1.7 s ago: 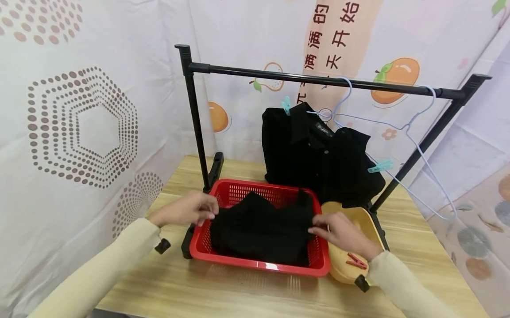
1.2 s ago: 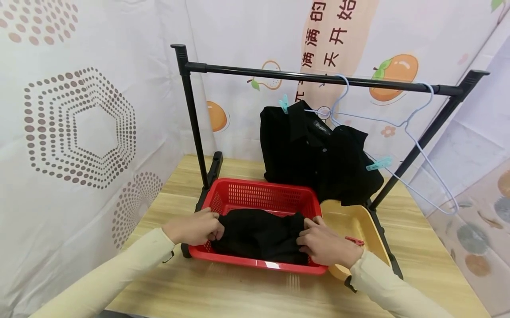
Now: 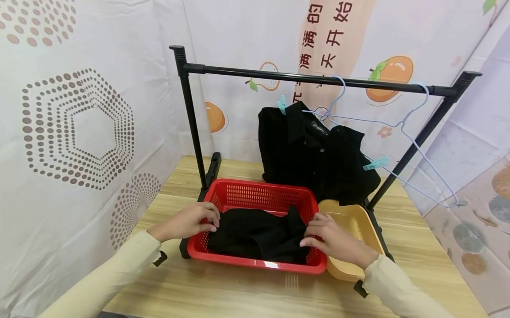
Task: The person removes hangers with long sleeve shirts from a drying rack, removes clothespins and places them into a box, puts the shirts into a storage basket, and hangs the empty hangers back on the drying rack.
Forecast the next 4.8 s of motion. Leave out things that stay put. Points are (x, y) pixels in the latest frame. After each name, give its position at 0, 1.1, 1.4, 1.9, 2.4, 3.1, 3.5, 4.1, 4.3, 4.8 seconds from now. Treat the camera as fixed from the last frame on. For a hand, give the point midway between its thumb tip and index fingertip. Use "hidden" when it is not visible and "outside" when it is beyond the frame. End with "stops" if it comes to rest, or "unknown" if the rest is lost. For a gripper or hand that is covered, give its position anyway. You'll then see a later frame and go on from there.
light blue wire hanger: (328, 117) (328, 117) (328, 117) (328, 117) (328, 117) (328, 117) (328, 117) (325, 116) (328, 107) (318, 105)
teal clothespin: (375, 163) (375, 163) (375, 163) (375, 163) (375, 163) (375, 163) (375, 163) (375, 163) (392, 156) (383, 153)
teal clothespin: (282, 104) (282, 104) (282, 104) (282, 104) (282, 104) (282, 104) (282, 104) (282, 104) (282, 100) (265, 99)
left hand: (214, 232) (196, 221) stops
right hand: (303, 248) (314, 238) (314, 239) (328, 220) (360, 202) (373, 182) (369, 180) (382, 169) (389, 166) (380, 163)

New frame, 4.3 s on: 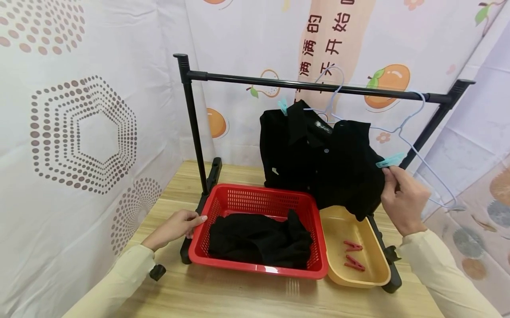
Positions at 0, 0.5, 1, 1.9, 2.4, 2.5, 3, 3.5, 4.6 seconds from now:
black collared shirt with buttons: (321, 160) (309, 160) (285, 156) (268, 193) (265, 212) (265, 214) (262, 219) stops
light blue wire hanger: (328, 113) (318, 111) (299, 105) (275, 153) (267, 180) (267, 184) (265, 198) (261, 206) (263, 202)
teal clothespin: (390, 161) (382, 158) (364, 155) (348, 189) (337, 209) (335, 212) (330, 224) (325, 232) (322, 229)
teal clothespin: (283, 106) (267, 105) (236, 97) (210, 157) (206, 187) (206, 192) (208, 205) (207, 214) (212, 208)
right hand: (388, 171) (380, 168) (358, 166) (344, 205) (336, 224) (334, 227) (329, 238) (323, 246) (321, 243)

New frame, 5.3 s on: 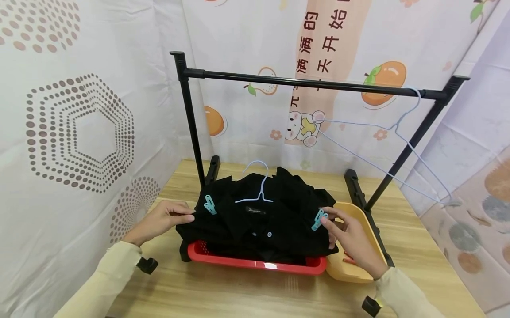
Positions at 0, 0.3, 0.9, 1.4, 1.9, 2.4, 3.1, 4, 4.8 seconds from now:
teal clothespin: (320, 219) (320, 220) (320, 224) (323, 224) (327, 222) (336, 219) (352, 231) (358, 241) (358, 253)
right hand: (321, 220) (321, 222) (322, 220) (326, 219) (333, 216) (341, 216) (353, 227) (355, 246) (346, 233)

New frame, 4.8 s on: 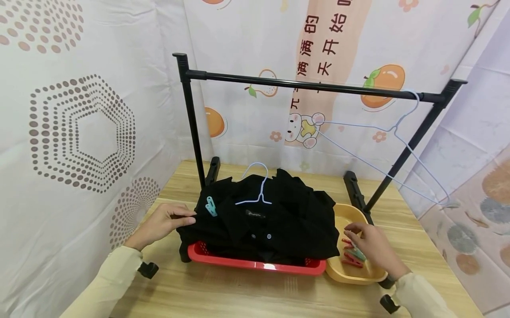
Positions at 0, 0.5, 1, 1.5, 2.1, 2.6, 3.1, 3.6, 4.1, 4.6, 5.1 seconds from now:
black collared shirt with buttons: (260, 219) (260, 219) (260, 219) (260, 218) (259, 226) (259, 230) (264, 222) stops
light blue wire hanger: (261, 201) (261, 201) (262, 200) (262, 200) (262, 190) (265, 190) (264, 199) stops
right hand: (345, 234) (325, 218) (299, 216) (273, 216) (237, 210) (217, 202) (203, 210) (202, 214) (202, 215) (204, 212) (209, 207)

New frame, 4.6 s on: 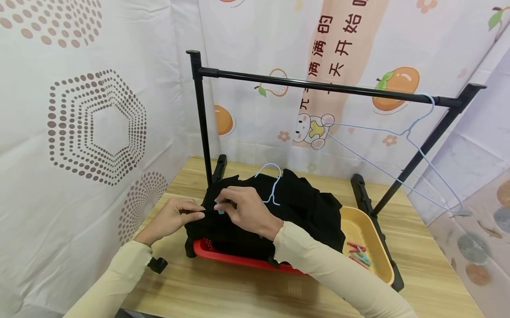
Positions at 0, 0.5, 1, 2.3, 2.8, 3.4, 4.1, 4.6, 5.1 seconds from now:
black collared shirt with buttons: (273, 217) (271, 220) (266, 225) (264, 220) stops
light blue wire hanger: (272, 201) (271, 200) (273, 189) (270, 199) stops
teal clothespin: (221, 208) (223, 205) (233, 209) (269, 215) (286, 217) (303, 226) (324, 233) (343, 233) (361, 242)
right hand: (212, 208) (216, 204) (227, 208) (265, 213) (284, 215) (302, 223) (326, 229) (346, 228) (358, 239)

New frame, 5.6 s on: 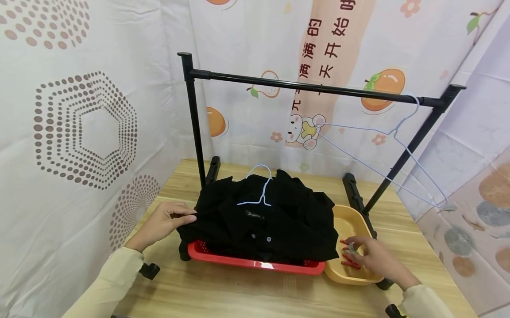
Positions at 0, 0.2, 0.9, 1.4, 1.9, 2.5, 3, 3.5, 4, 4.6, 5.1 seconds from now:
light blue wire hanger: (262, 202) (262, 202) (263, 203) (262, 201) (256, 193) (245, 193) (245, 196) (248, 192) (250, 192) (256, 193) (257, 193)
teal clothespin: (351, 248) (351, 253) (339, 256) (339, 256) (339, 256) (339, 256) (339, 256) (339, 256) (339, 256) hidden hidden
left hand: (192, 218) (192, 218) (193, 219) (192, 218) (201, 210) (210, 203) (211, 202) (201, 197) stops
right hand: (346, 253) (345, 254) (330, 241) (324, 244) (323, 229) (315, 223) (308, 225) (327, 224) (310, 218) (309, 236) (292, 237)

